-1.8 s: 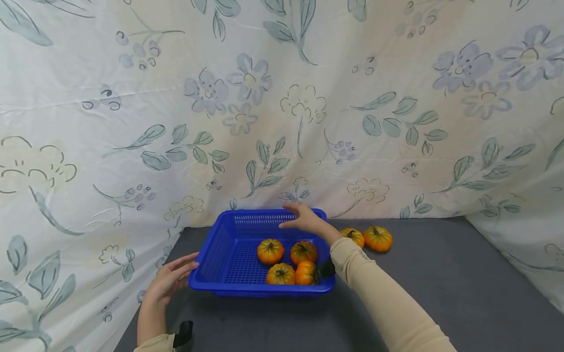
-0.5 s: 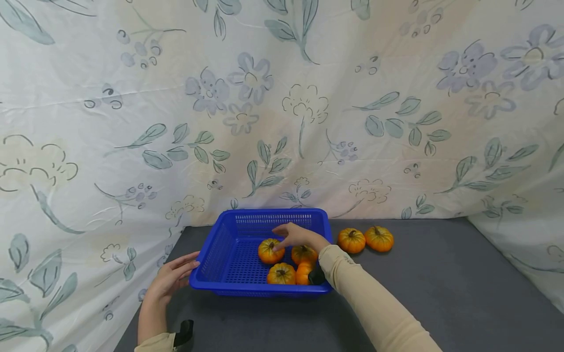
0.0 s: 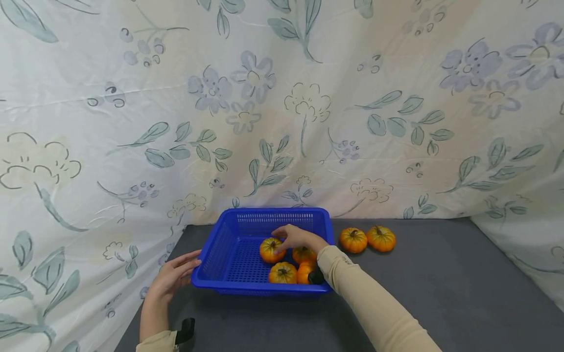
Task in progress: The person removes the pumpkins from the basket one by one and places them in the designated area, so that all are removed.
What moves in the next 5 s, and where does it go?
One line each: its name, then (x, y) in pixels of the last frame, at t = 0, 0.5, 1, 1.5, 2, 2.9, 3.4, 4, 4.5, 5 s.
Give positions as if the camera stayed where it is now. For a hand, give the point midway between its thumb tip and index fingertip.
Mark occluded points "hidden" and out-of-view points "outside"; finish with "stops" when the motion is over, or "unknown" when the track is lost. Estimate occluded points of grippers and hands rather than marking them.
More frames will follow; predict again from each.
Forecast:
small orange pumpkin: (272, 250) (273, 250) (272, 251) (271, 251) (271, 250) (271, 242) (276, 231) (291, 217) (313, 210) (340, 208)
right hand: (274, 244) (274, 247) (275, 248) (275, 249) (273, 249) (275, 241) (279, 229) (295, 216) (318, 209) (345, 207)

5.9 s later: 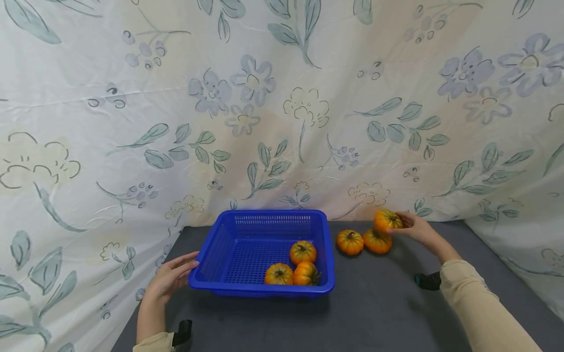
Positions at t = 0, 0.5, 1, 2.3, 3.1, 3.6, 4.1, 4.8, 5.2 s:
small orange pumpkin: (387, 222) (402, 232) hidden (405, 240) stops
right hand: (394, 221) (409, 231) unknown

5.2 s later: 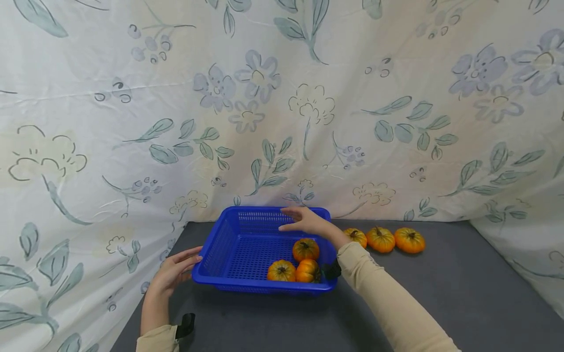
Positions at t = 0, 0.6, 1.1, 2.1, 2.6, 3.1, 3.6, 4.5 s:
small orange pumpkin: (282, 273) (282, 273) (282, 273) (278, 273) (273, 272) (271, 273) (270, 273) (266, 263)
right hand: (282, 220) (276, 253) (280, 266) (281, 272) (277, 272) (274, 271) (275, 270) (271, 258)

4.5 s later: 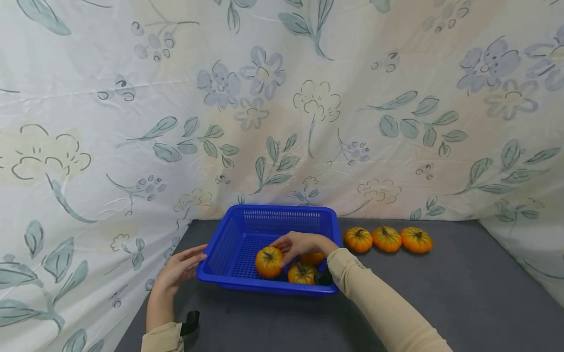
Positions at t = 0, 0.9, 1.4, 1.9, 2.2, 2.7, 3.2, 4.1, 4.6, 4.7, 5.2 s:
small orange pumpkin: (270, 262) (273, 242) (286, 231) (308, 226) (322, 224) (343, 227) (359, 242) (365, 261) stops
right hand: (275, 257) (280, 238) (294, 228) (316, 223) (331, 220) (354, 224) (371, 239) (377, 259) (376, 260) (376, 259) (378, 252)

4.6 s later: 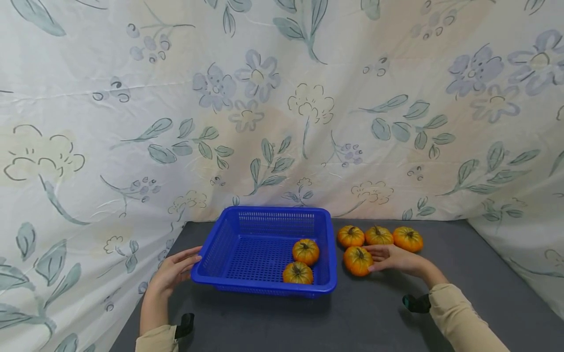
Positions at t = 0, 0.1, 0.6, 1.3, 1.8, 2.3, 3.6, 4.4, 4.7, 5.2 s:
small orange pumpkin: (306, 251) (306, 251) (306, 251) (306, 251) (306, 251) (306, 251) (306, 251) (302, 252) (298, 251) (293, 250)
right hand: (369, 258) (369, 258) (371, 251) (358, 227) (340, 214) (316, 212) (296, 235) (300, 244) (297, 248) (294, 249)

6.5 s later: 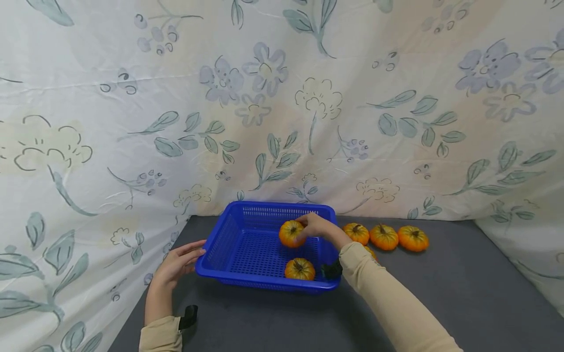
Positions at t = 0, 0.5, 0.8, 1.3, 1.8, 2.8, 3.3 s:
small orange pumpkin: (293, 234) (301, 227) (311, 223) (332, 220) (355, 227) (385, 248) (389, 253)
right hand: (297, 232) (305, 225) (315, 221) (335, 217) (359, 223) (394, 246) (399, 251)

